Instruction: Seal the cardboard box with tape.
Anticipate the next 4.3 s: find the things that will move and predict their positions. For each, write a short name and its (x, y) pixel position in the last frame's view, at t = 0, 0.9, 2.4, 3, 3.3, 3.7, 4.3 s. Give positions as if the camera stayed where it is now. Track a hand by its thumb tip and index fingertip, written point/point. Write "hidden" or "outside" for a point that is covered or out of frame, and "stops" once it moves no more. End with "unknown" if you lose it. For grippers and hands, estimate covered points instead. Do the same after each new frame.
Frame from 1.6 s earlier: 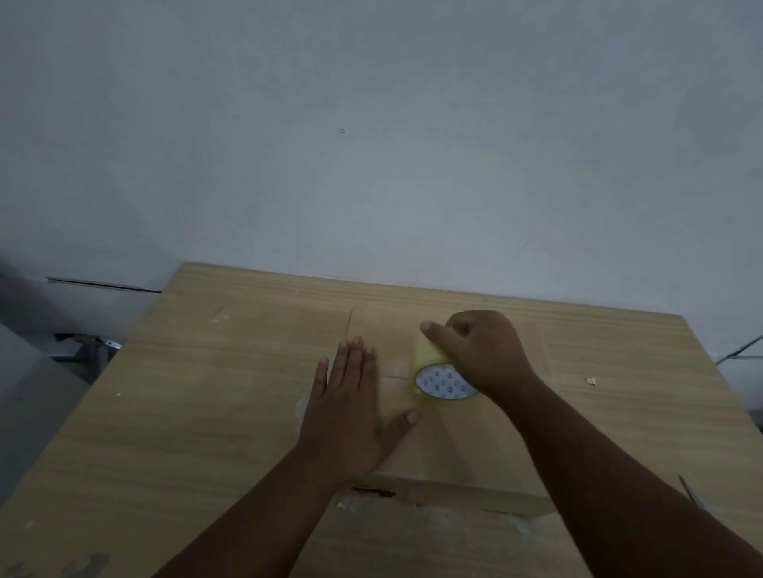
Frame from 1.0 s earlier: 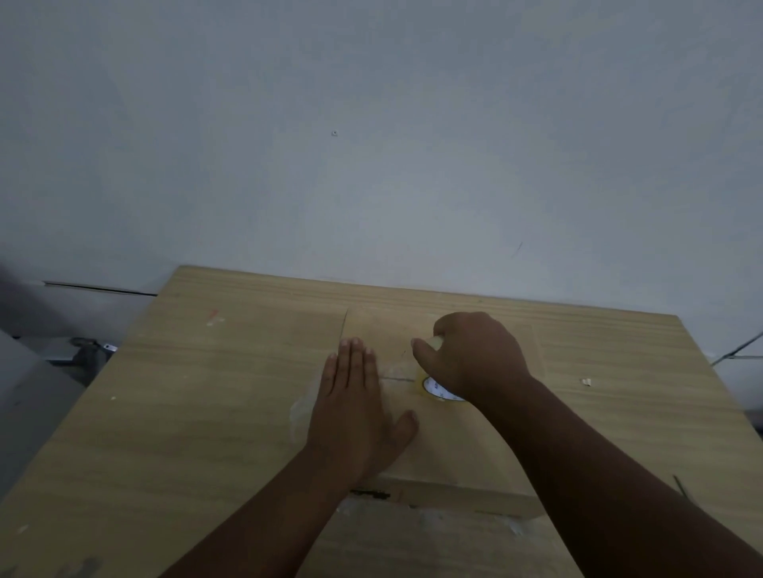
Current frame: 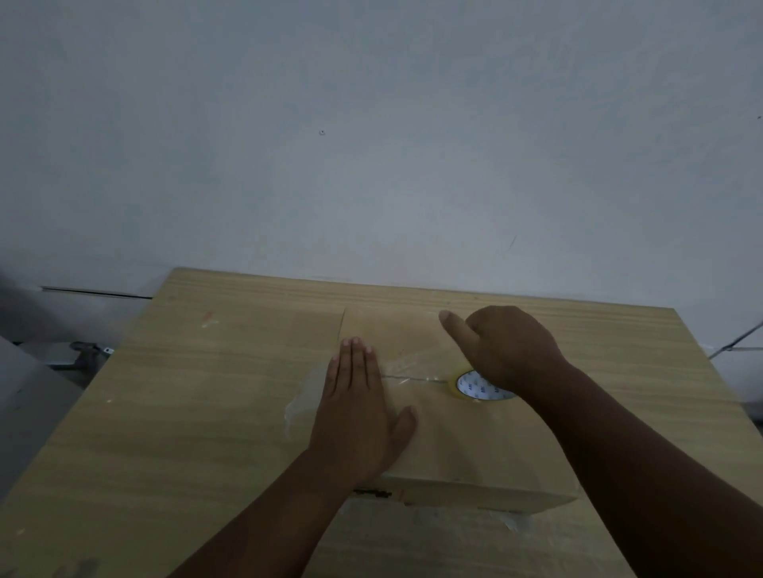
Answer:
cardboard box: (441, 415) (451, 414) (455, 410) stops
roll of clear yellowish tape: (480, 379) (486, 367) (526, 371) (546, 385) (534, 385) (549, 375) (581, 383)
left hand: (410, 403)/(366, 343) (439, 408)/(398, 342) (483, 412)/(449, 345) (529, 420)/(456, 344) (533, 431)/(482, 353) (531, 427)/(484, 350) (526, 427)/(481, 354)
right hand: (441, 312)/(486, 353) (477, 314)/(509, 355) (502, 316)/(551, 354) (509, 324)/(539, 351) (500, 326)/(534, 351) (529, 323)/(544, 355) (558, 329)/(582, 362)

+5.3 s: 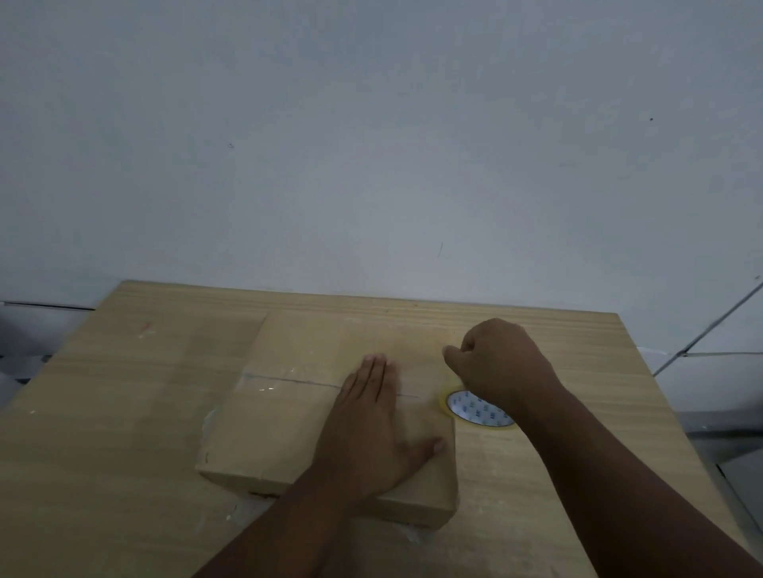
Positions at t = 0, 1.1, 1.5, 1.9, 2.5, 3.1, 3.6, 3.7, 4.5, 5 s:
roll of clear yellowish tape: (478, 403) (486, 424) (484, 423) (480, 425) (482, 427) (476, 421) stops
left hand: (444, 438)/(390, 350) (439, 439)/(396, 356) (440, 433)/(410, 356) (460, 447)/(419, 386) (450, 441)/(438, 396) (399, 405)/(384, 356) (320, 391)/(293, 347) (328, 386)/(289, 347) (457, 442)/(390, 368) (421, 417)/(401, 369)
right hand: (448, 345)/(474, 372) (461, 373)/(480, 401) (461, 375)/(482, 405) (465, 374)/(485, 405) (470, 373)/(489, 405) (441, 374)/(464, 362) (439, 374)/(469, 370) (438, 377)/(471, 364) (456, 440)/(423, 455) (456, 436)/(418, 430)

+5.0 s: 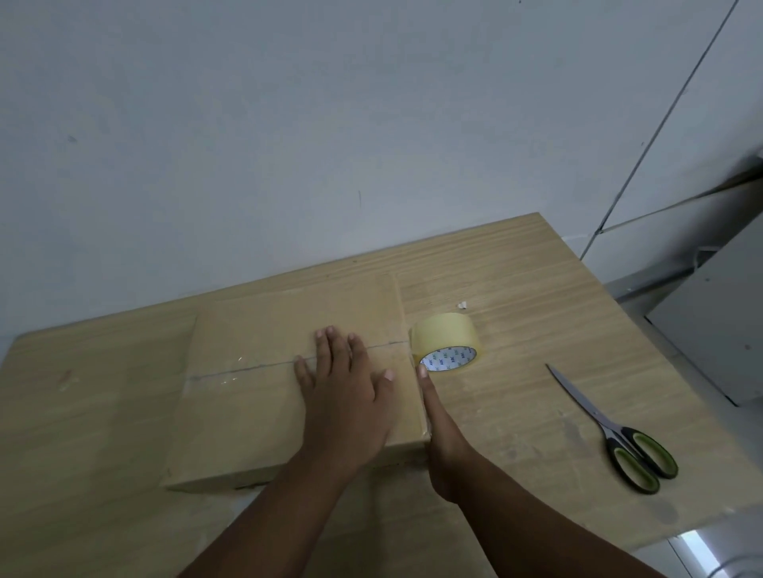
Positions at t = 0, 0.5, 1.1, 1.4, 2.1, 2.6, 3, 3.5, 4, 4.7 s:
cardboard box: (298, 384) (280, 381) (182, 372) (125, 385) (121, 402) (249, 356) (251, 355) (243, 361) (257, 356) (258, 359)
roll of clear yellowish tape: (445, 342) (445, 342) (445, 342) (445, 342) (445, 342) (445, 342) (445, 342) (193, 261) (267, 241) (256, 252)
left hand: (382, 364)/(351, 326) (363, 368)/(339, 327) (194, 325)/(188, 299) (72, 348)/(89, 331) (25, 388)/(67, 365) (179, 351)/(203, 331) (182, 348)/(195, 315) (203, 322)/(184, 284) (203, 325)/(146, 272) (212, 309)/(184, 259)
right hand: (420, 369)/(385, 377) (397, 368)/(368, 384) (245, 302)/(294, 297) (150, 340)/(181, 309) (135, 334)/(162, 325) (282, 307)/(285, 298) (272, 311)/(303, 300) (91, 224)/(166, 206) (158, 198)/(227, 213) (151, 228)/(207, 217)

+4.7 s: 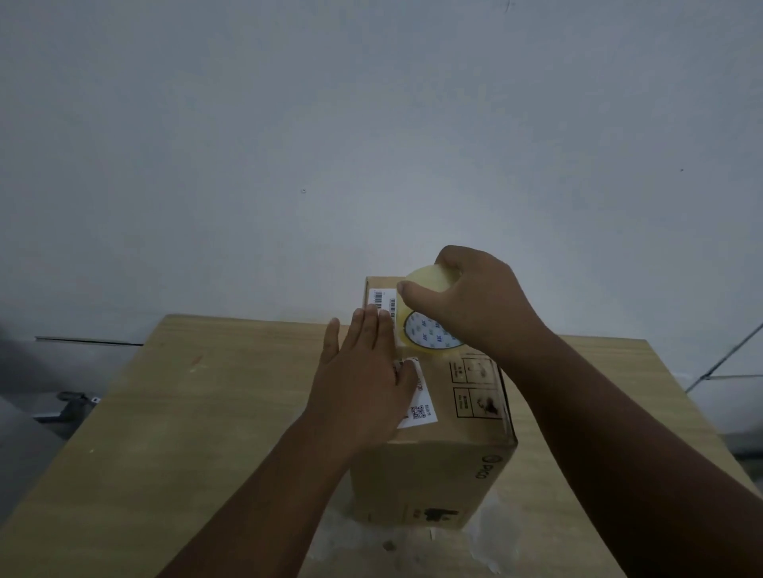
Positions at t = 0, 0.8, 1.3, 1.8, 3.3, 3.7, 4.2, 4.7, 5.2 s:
cardboard box: (429, 403) (430, 399) (438, 401) (434, 401) (436, 393) (438, 391) (436, 388) (429, 389) (422, 387)
roll of clear yellowish tape: (433, 312) (453, 307) (500, 319) (487, 317) (529, 361) (524, 371) (527, 368) (529, 369) (513, 369)
left hand: (412, 351)/(385, 304) (465, 375)/(384, 301) (472, 372)/(391, 301) (516, 378)/(444, 306) (510, 377)/(455, 298) (509, 377)/(477, 302) (522, 369)/(500, 303) (504, 361)/(500, 320) (492, 338)/(498, 320)
right hand: (403, 281)/(434, 282) (461, 254)/(462, 283) (512, 275)/(505, 288) (488, 272)/(489, 283) (556, 312)/(570, 348) (553, 327)/(566, 363) (553, 325)/(576, 360) (554, 326)/(566, 358) (523, 328)/(537, 352)

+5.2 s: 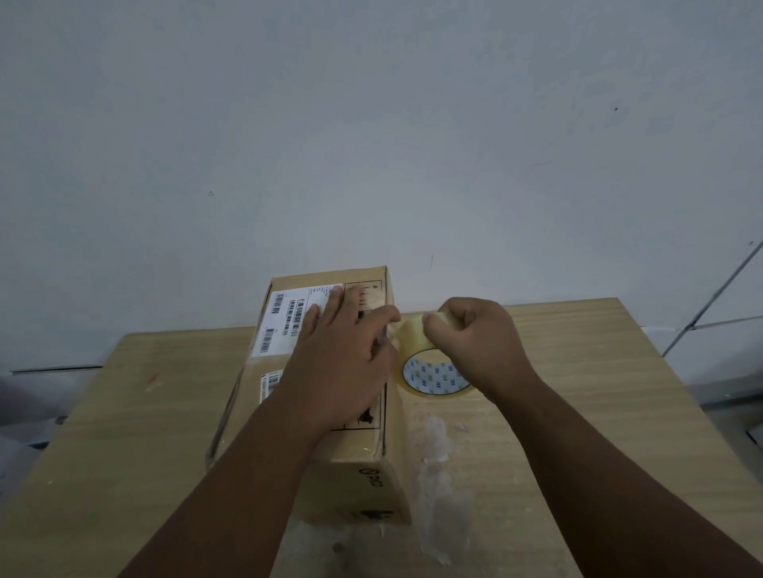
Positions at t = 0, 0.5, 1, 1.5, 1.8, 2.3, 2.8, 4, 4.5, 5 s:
cardboard box: (317, 396) (294, 395) (267, 409) (254, 411) (320, 425) (386, 448) (394, 444) (384, 442) (385, 441) (395, 440)
roll of clear yellowish tape: (434, 359) (378, 341) (273, 332) (273, 332) (273, 332) (273, 332) (270, 420) (322, 408) (324, 407) (328, 408)
left hand: (392, 332)/(403, 310) (329, 322)/(343, 295) (216, 322)/(217, 282) (167, 332)/(171, 299) (219, 374)/(231, 348) (280, 431)/(294, 421) (272, 434)/(284, 412) (322, 463)/(284, 395) (337, 462)/(308, 392) (333, 452)/(315, 416)
right hand: (427, 317)/(447, 339) (349, 291)/(368, 289) (350, 338)/(380, 352) (298, 377)/(368, 387) (353, 379)/(424, 372) (394, 405)/(472, 379) (291, 425)/(304, 366) (357, 407)/(331, 340) (348, 412)/(350, 353) (357, 413)/(346, 355)

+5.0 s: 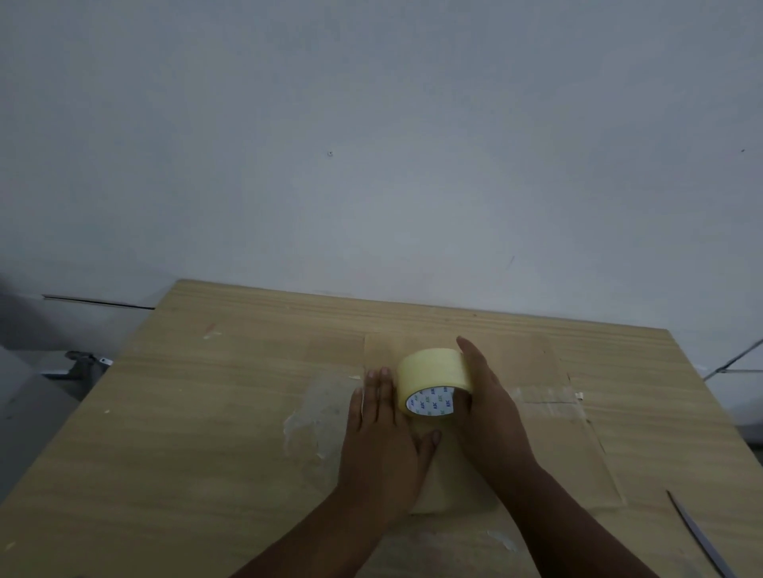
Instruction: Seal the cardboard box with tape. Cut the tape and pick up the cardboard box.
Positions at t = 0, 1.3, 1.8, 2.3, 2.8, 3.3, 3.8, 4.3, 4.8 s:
cardboard box: (483, 424) (461, 413) (461, 413) (461, 413) (461, 413) (461, 413) (478, 418) stops
roll of clear yellowish tape: (434, 383) (421, 358) (421, 358) (421, 358) (421, 358) (421, 358) (433, 360) (437, 361) (453, 364)
scissors with black and green handles: (702, 539) (702, 539) (702, 539) outside outside (618, 419) (485, 364) (481, 358) (489, 358)
left hand: (435, 425)/(403, 389) (550, 540)/(533, 469) outside/(643, 528) outside/(635, 521) outside (469, 452)/(467, 430) (433, 411)/(398, 349) (432, 407)/(389, 345) (427, 406)/(403, 351)
right hand: (463, 392)/(461, 335) (581, 516)/(573, 493) outside outside (708, 555)/(689, 549) (573, 423)/(588, 406) (455, 384)/(491, 364) (460, 380)/(494, 363) (476, 382)/(506, 365)

